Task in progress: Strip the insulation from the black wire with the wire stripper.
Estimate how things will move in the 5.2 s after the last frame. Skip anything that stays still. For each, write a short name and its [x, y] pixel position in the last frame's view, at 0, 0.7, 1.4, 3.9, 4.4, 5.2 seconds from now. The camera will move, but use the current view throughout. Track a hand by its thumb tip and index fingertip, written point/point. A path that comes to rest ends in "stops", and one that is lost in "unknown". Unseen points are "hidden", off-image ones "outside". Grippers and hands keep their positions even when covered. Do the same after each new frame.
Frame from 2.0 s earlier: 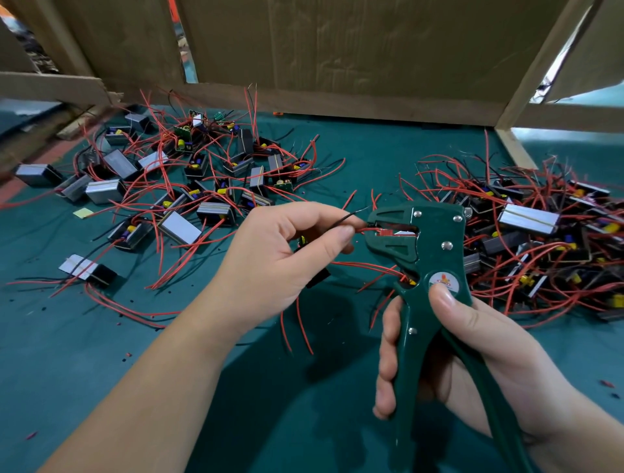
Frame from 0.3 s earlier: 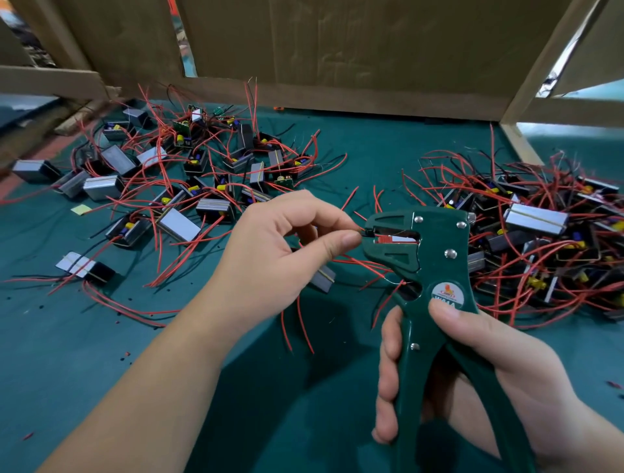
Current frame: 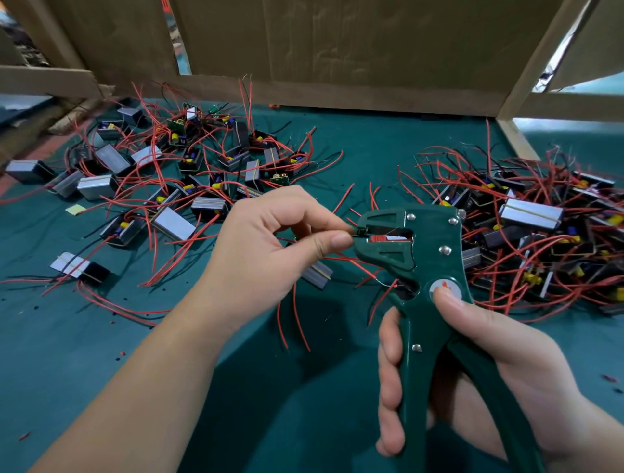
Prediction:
green wire stripper: hidden hidden [427, 290] [560, 227] [595, 221] [420, 263]
black and silver wired module: hidden hidden [368, 254] [405, 235] [405, 235] hidden

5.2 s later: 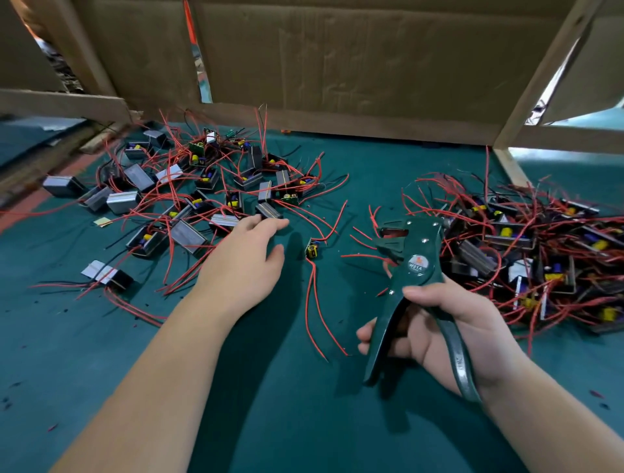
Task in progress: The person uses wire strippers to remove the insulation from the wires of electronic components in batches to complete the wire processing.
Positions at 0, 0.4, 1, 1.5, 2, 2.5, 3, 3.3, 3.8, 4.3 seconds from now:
green wire stripper: [417, 278] [466, 256] [457, 263] [455, 267] [452, 271] [467, 272] [477, 276] [453, 288] [449, 272] [433, 271]
black and silver wired module: [268, 213] [268, 213] [268, 213] [268, 213] [277, 215] [332, 280] [324, 271] [328, 261] [318, 259] [327, 263]
left hand: [279, 239]/[286, 212] [279, 233]/[290, 227] [319, 252]/[306, 251] [267, 84]/[238, 64] [295, 227]/[252, 230] [278, 297]/[293, 293] [343, 259]/[291, 289] [335, 255]/[310, 263] [329, 262]/[329, 239] [366, 267]/[342, 257]
right hand: [404, 302]/[382, 279] [444, 258]/[439, 252] [458, 267]/[422, 255] [462, 275]/[424, 253] [459, 278]/[422, 260] [491, 286]/[394, 258] [503, 297]/[395, 262] [478, 314]/[370, 294] [471, 301]/[387, 282] [417, 333]/[377, 270]

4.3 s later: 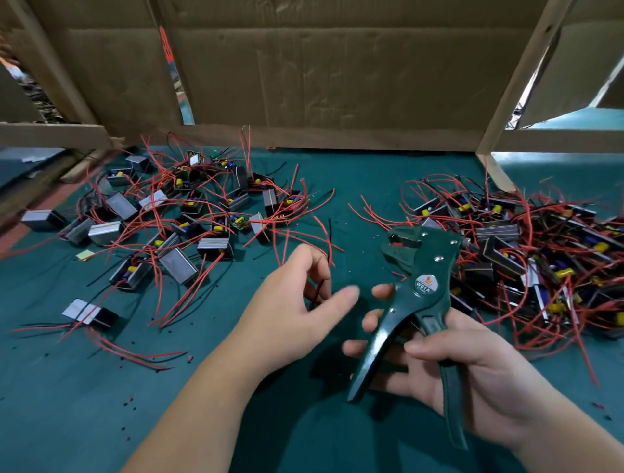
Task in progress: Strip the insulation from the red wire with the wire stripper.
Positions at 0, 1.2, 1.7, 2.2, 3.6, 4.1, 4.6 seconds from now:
green wire stripper: [422, 297] [413, 318] [421, 329] [422, 327] hidden hidden hidden
black and silver wired module: [314, 293] [311, 311] [326, 318] [331, 319] hidden hidden hidden
left hand: [355, 293]/[330, 283] [336, 250]/[339, 259] [358, 258]/[352, 260] [349, 259]/[361, 269] unknown
right hand: [410, 366]/[366, 297] [419, 374]/[362, 329] [393, 341]/[367, 347] [419, 307]/[374, 354] unknown

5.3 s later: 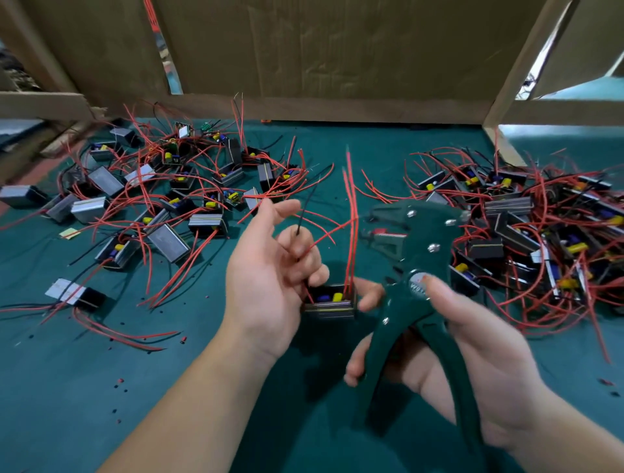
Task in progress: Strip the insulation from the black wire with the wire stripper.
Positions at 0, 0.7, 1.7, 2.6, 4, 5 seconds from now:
green wire stripper: [417, 297] [459, 263] [502, 251] [456, 266] [444, 275] hidden
black and silver wired module: [329, 301] [401, 225] [432, 209] hidden hidden hidden
black and silver wired module: [208, 224] [208, 224] [249, 225] [390, 258] [373, 265] hidden
left hand: [279, 199]/[304, 209] [316, 211]/[309, 200] [238, 217]/[231, 216] [372, 298]/[385, 301] [324, 244]/[326, 222] unknown
right hand: [431, 299]/[356, 313] [429, 303]/[392, 267] [464, 249]/[441, 228] [536, 239]/[381, 227] [489, 253]/[363, 241] unknown

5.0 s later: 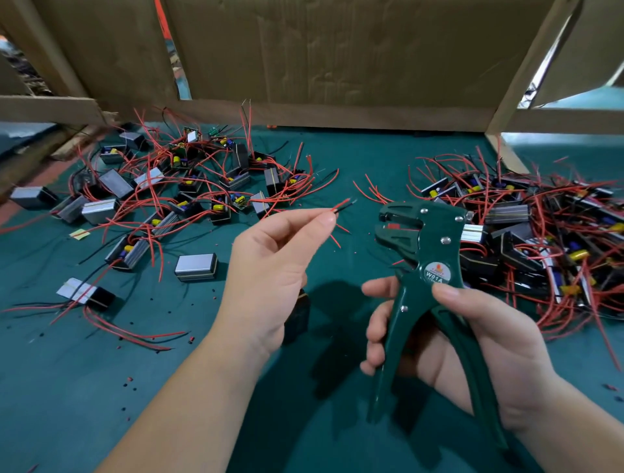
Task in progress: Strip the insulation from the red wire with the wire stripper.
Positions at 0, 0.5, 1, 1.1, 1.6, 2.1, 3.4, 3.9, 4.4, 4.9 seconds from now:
green wire stripper: hidden hidden hidden hidden [431, 305] [434, 306] [434, 297] [434, 303] [444, 289] [397, 344]

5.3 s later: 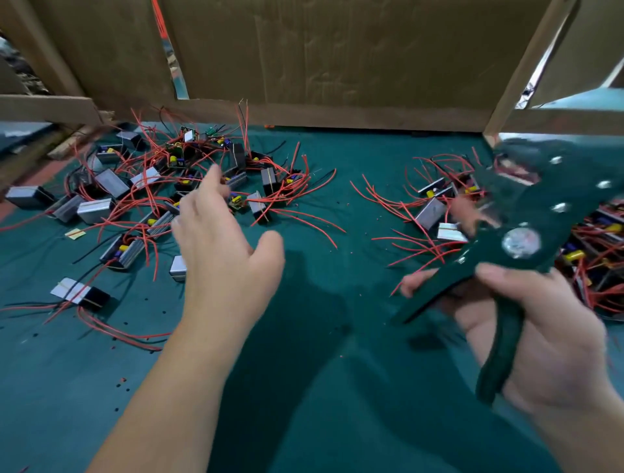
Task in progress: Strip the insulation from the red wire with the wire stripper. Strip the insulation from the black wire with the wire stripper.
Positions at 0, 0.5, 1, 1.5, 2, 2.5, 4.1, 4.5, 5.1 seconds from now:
green wire stripper: [512, 254] [520, 253] [506, 257] [458, 273] [430, 288] [407, 301] hidden hidden hidden
black and silver wired module: [401, 274] [458, 231] hidden hidden hidden hidden hidden hidden hidden
black and silver wired module: hidden [293, 184] [293, 184] [312, 227] [337, 282] [333, 275] hidden hidden hidden
black and silver wired module: [269, 179] [269, 179] [269, 179] [311, 224] [305, 234] [289, 224] [289, 224] [289, 224] hidden
black and silver wired module: [257, 205] [257, 205] [257, 205] [255, 246] [254, 266] [199, 250] stops
left hand: [265, 233]/[225, 173] [268, 251]/[251, 206] [289, 235]/[295, 204] [271, 225]/[304, 263] [299, 330]/[315, 351] [293, 336]/[313, 362] unknown
right hand: [459, 270]/[443, 222] [476, 265]/[487, 255] [480, 277]/[456, 247] [461, 264]/[372, 256] [453, 295]/[367, 295] [427, 339]/[336, 288] unknown

